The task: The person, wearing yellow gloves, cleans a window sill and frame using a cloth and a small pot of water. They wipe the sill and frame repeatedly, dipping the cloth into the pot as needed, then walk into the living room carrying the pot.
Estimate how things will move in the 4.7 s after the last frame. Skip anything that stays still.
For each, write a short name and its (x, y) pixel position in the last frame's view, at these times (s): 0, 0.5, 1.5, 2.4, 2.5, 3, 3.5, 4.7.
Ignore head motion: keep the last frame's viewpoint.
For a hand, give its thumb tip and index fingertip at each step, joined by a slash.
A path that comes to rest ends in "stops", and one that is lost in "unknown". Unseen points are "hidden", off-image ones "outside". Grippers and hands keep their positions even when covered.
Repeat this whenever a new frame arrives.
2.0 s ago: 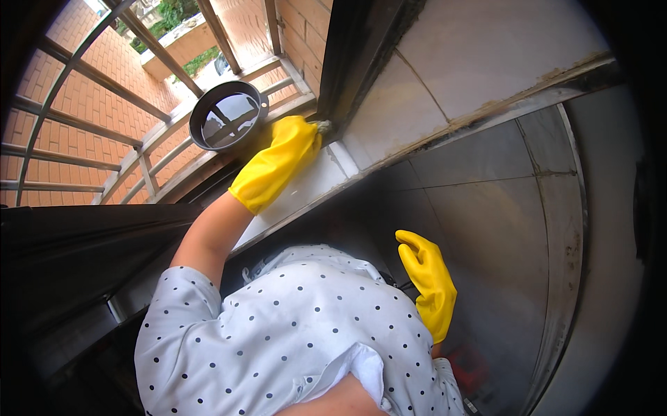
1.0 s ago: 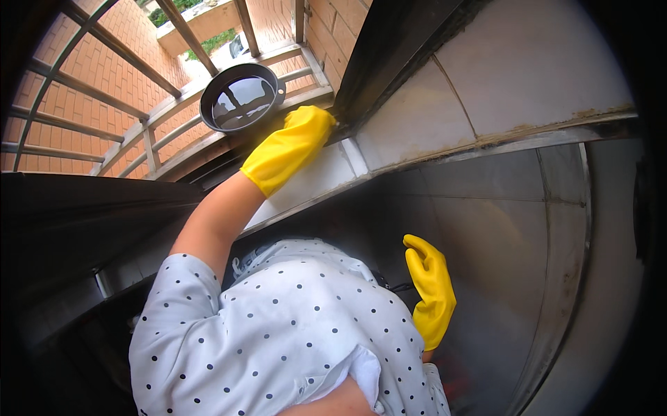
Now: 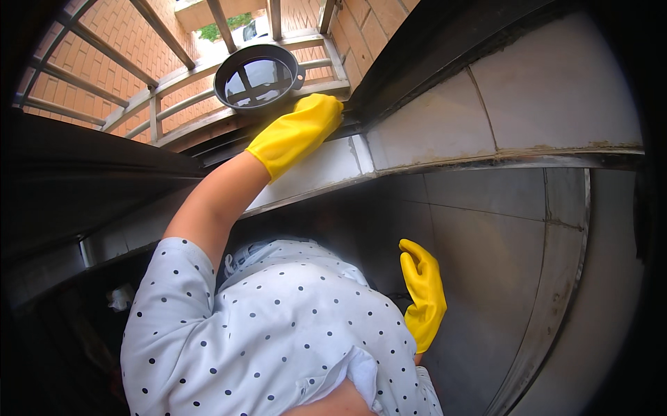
small gray cleaning cloth: (337, 118) (330, 118) hidden hidden hidden hidden (331, 125) (320, 116)
left hand: (337, 116)/(335, 113) (323, 122)/(326, 116) (353, 132)/(361, 122) (361, 130)/(357, 125) (365, 129)/(360, 127) (355, 131)/(353, 130) (322, 124)/(331, 115) (307, 122)/(309, 112)
right hand: (406, 256)/(406, 246) (414, 263)/(414, 253) (412, 255)/(412, 245) (405, 256)/(406, 247) (404, 253)/(405, 244) (400, 250)/(401, 240) (410, 247)/(410, 238) (408, 243)/(408, 232)

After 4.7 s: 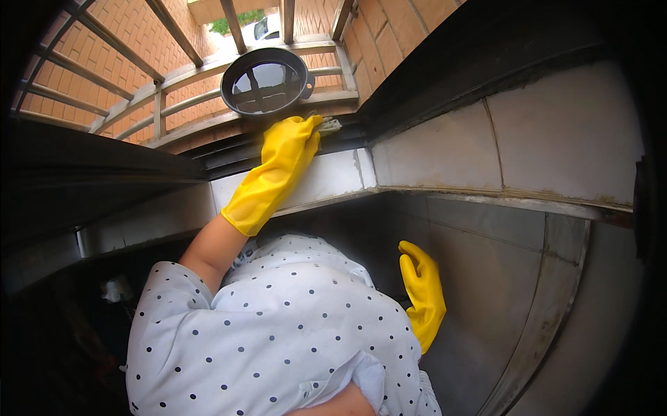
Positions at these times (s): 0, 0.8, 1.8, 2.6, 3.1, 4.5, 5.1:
small gray cleaning cloth: (328, 126) (341, 122) (347, 124) hidden hidden (279, 147) (272, 137)
left hand: (315, 132)/(317, 121) (338, 140)/(331, 121) (336, 139)/(338, 126) (356, 131)/(357, 126) (357, 134)/(355, 128) (200, 202)/(195, 190) (203, 196)/(197, 188)
right hand: (406, 258)/(406, 248) (404, 255)/(403, 245) (401, 250)/(401, 237) (405, 256)/(405, 246) (397, 259)/(397, 247) (294, 146)/(288, 129) (283, 130)/(281, 125)

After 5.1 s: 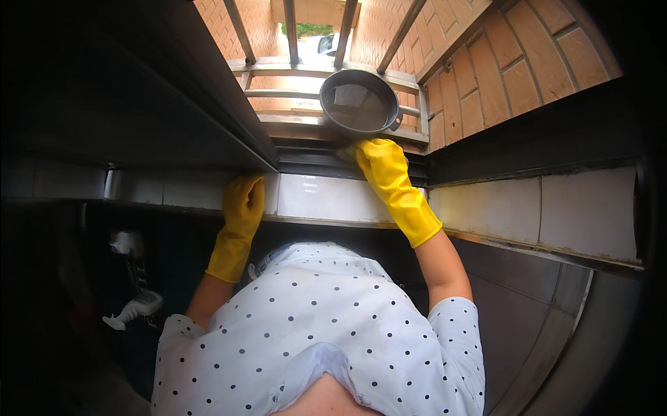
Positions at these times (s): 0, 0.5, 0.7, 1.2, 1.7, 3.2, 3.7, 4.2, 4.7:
small gray cleaning cloth: (347, 153) (392, 161) (386, 157) (390, 154) (388, 155) (341, 155) (391, 159) stops
left hand: (263, 184)/(261, 174) (262, 184)/(260, 176) (261, 183)/(261, 176) (260, 185)/(259, 176) (259, 184)/(259, 175) (257, 187)/(259, 177) (251, 190)/(255, 180) (246, 197)/(253, 188) (247, 202)/(250, 190)
right hand: (358, 150)/(359, 145) (342, 162)/(337, 151) (322, 160)/(317, 149) (318, 161)/(316, 154) (325, 160)/(318, 150) (350, 161)/(358, 153) (341, 156)/(343, 157) (341, 161)/(345, 160) (350, 162)/(350, 158)

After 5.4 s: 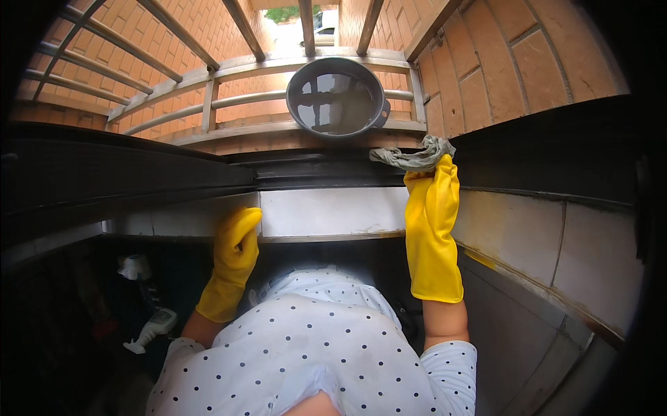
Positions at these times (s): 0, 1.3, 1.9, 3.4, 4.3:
small gray cleaning cloth: (415, 157) (375, 209) (396, 184) (337, 157) hidden
left hand: (253, 224)/(255, 214) (368, 212)/(377, 204) (291, 224)/(304, 192) (230, 222)/(233, 207) (208, 234)/(208, 217)
right hand: (449, 157)/(437, 149) (382, 200)/(385, 183) (405, 181)/(409, 164) (338, 160)/(340, 146) (279, 211)/(263, 203)

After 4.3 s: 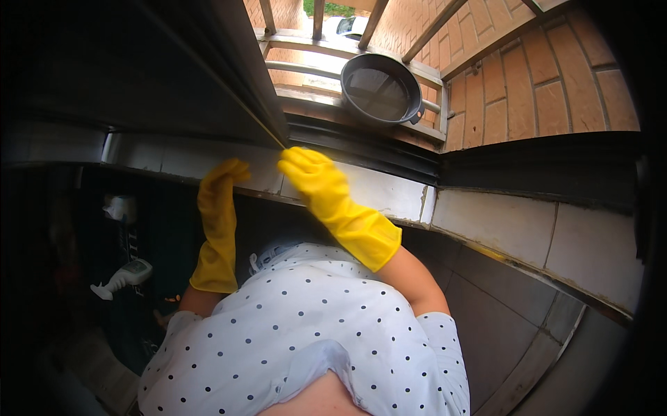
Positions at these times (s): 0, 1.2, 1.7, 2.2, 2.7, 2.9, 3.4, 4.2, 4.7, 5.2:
small gray cleaning cloth: hidden (394, 173) (407, 192) (414, 200) (423, 207) (422, 206) (413, 195) (354, 81) (352, 82) (376, 94)
left hand: (226, 180)/(230, 164) (317, 172)/(319, 142) (332, 156)/(325, 133) (391, 181)/(388, 157) (375, 186)/(385, 168) (370, 162)/(378, 144) (350, 71)/(337, 38) (359, 95)/(348, 81) (354, 102)/(359, 85) (353, 102)/(355, 80)
right hand: (302, 175)/(290, 163) (398, 178)/(395, 162) (408, 196)/(408, 180) (417, 202)/(416, 186) (425, 211)/(425, 194) (426, 210)/(426, 193) (418, 193)/(418, 177) (355, 85)/(357, 82) (361, 92)/(361, 82) (392, 86)/(389, 64)

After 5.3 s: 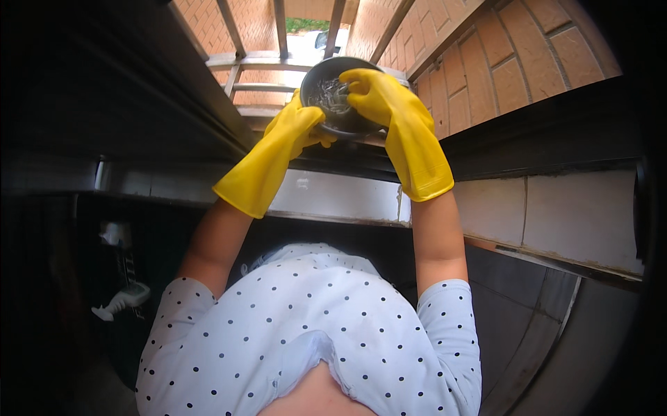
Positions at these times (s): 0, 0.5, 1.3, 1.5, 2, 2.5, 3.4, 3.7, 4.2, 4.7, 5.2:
small gray cleaning cloth: (333, 98) (328, 159) (212, 302) (204, 305) (196, 312) (196, 303) (216, 308) (206, 291) (193, 312) (201, 403) outside
small dark gray pot: (342, 98) (335, 163) (225, 302) (199, 322) (192, 330) (193, 319) (211, 320) (205, 305) (193, 328) outside outside
gray-brown padded chair: hidden hidden (260, 406) (260, 406) (260, 406) (260, 406) (279, 375) (272, 377) (239, 370) (231, 366) (231, 366)
left hand: (320, 117)/(325, 93) (307, 182)/(302, 142) (240, 294)/(214, 272) (223, 315)/(204, 305) (216, 337)/(203, 335) (240, 375)/(236, 380) outside/(331, 415) (304, 412)/(322, 405) (251, 384)/(271, 373) outside outside
right hand: (354, 91)/(350, 73) (344, 147)/(341, 132) (239, 309)/(224, 305) (203, 307)/(191, 306) (184, 295)/(185, 283) (185, 295)/(186, 284) (212, 299)/(217, 288) (209, 283)/(214, 270) (190, 306)/(193, 287) (192, 405)/(193, 399) outside

